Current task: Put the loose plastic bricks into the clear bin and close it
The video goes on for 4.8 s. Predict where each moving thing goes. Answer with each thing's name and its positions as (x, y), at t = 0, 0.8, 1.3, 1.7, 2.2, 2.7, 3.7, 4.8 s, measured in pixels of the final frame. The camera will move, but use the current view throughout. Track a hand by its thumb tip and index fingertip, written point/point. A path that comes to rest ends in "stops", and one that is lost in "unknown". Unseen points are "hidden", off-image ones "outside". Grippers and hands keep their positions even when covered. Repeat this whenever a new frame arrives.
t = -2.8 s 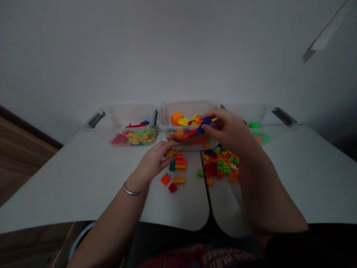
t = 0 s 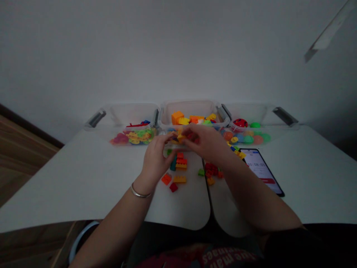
small light green brick: (169, 153) (169, 153) (171, 152) (173, 153) (179, 146) (178, 145) hidden hidden
left hand: (175, 149)/(173, 136) (167, 153)/(170, 148) (168, 155)/(169, 151) (170, 154)/(171, 154) (175, 150)/(178, 149) (175, 150)/(177, 149) (177, 158)/(179, 155) (172, 160)/(174, 153)
right hand: (184, 140)/(182, 136) (215, 122)/(215, 128) (213, 122)/(214, 129) (208, 122)/(205, 121) (180, 143)/(177, 138) (178, 146)/(174, 144) (215, 123)/(211, 124) (206, 128)/(202, 119)

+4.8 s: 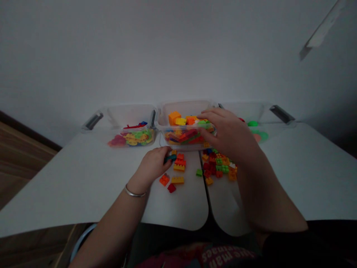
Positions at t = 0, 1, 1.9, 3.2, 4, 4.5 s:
long teal brick: (170, 158) (176, 150) (216, 116) (205, 121) stops
left hand: (169, 160)/(171, 154) (173, 154)/(173, 148) (168, 153)/(173, 148) (170, 159)/(174, 155) (179, 158)/(175, 145) (179, 159)/(176, 142)
right hand: (200, 128)/(197, 119) (181, 152)/(179, 145) (214, 117)/(213, 114) (203, 132)/(196, 116) (180, 156)/(172, 156) (179, 156)/(175, 157)

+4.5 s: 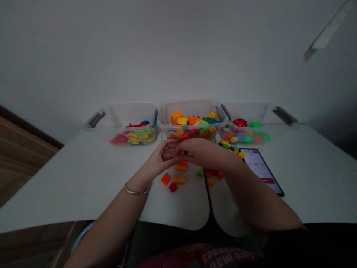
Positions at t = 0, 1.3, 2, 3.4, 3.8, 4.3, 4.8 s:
small orange brick: (183, 157) (183, 157) (179, 158) (200, 124) (212, 122) hidden hidden
left hand: (180, 159)/(178, 142) (176, 159)/(181, 155) (175, 160)/(181, 156) (176, 154)/(176, 152) (177, 161)/(180, 160) (178, 165)/(180, 163) (178, 168)/(180, 164)
right hand: (181, 156)/(177, 157) (204, 133)/(205, 130) (199, 130)/(194, 129) (202, 125)/(194, 124) (214, 121)/(209, 122) (207, 123)/(212, 129) (208, 121)/(204, 121)

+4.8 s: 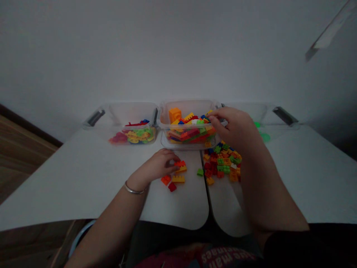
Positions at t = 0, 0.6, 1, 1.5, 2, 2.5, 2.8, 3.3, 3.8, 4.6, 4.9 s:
long red-orange brick: (180, 164) (181, 161) (181, 151) (197, 129) (204, 123) hidden hidden hidden hidden hidden hidden
long yellow brick: (181, 169) (181, 169) (181, 169) (181, 169) (181, 169) (181, 166) (180, 164) (178, 152) (177, 151) (217, 117) (215, 121)
left hand: (178, 167)/(180, 163) (177, 161)/(178, 159) (176, 154)/(178, 151) (180, 159)/(180, 154) (179, 168)/(183, 164) (180, 168)/(182, 165) (179, 166)/(180, 164) (177, 155)/(177, 151) (179, 153)/(177, 149) (178, 159)/(178, 157) (174, 174)/(174, 169)
right hand: (211, 119)/(206, 120) (182, 156)/(179, 155) (179, 153)/(178, 149) (200, 128)/(196, 127) (208, 120)/(203, 119) (200, 123)/(201, 127) (201, 121)/(201, 122) (185, 140)/(182, 141) (180, 151)/(178, 150) (223, 114)/(217, 114) (217, 120)/(211, 121)

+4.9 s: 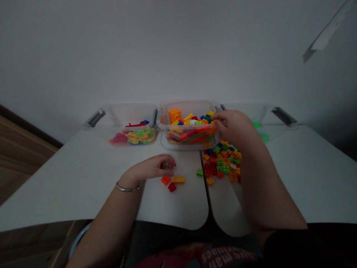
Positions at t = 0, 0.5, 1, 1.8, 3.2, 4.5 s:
square orange brick: (166, 180) (167, 179) (168, 167) (174, 155) hidden hidden
long yellow brick: (178, 179) (178, 179) (178, 179) (178, 179) (179, 178) (176, 158)
left hand: (174, 175)/(175, 169) (170, 189)/(176, 175) (173, 173)/(173, 169) (175, 153)/(170, 144) (170, 192)/(181, 177) (173, 164)/(176, 159)
right hand: (217, 120)/(211, 121) (207, 123)/(207, 127) (211, 119)/(207, 116) (174, 157)/(169, 151) (195, 125)/(193, 122) (183, 154)/(180, 152)

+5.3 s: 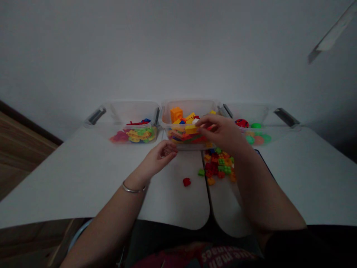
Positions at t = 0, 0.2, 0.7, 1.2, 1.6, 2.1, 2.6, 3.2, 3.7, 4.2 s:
long yellow brick: (191, 129) (203, 118) hidden hidden hidden hidden hidden hidden hidden hidden
small dark red brick: (187, 182) (187, 182) (187, 182) (186, 182) (185, 173) (174, 149) (179, 145) (199, 120) hidden hidden
left hand: (178, 154)/(176, 150) (181, 159)/(180, 156) (184, 185)/(189, 176) (186, 186)/(190, 182) (183, 171)/(185, 173) (174, 151)/(170, 150) (177, 150)/(174, 149) (178, 152)/(179, 152) (178, 151)/(179, 152) (198, 178)/(210, 178)
right hand: (198, 130)/(194, 129) (209, 118)/(204, 117) (193, 128)/(192, 120) (194, 127)/(192, 119) (195, 124)/(190, 123) (175, 155)/(176, 151) (182, 145)/(178, 144) (202, 122)/(197, 118) (199, 123)/(197, 126) (203, 121)/(197, 119)

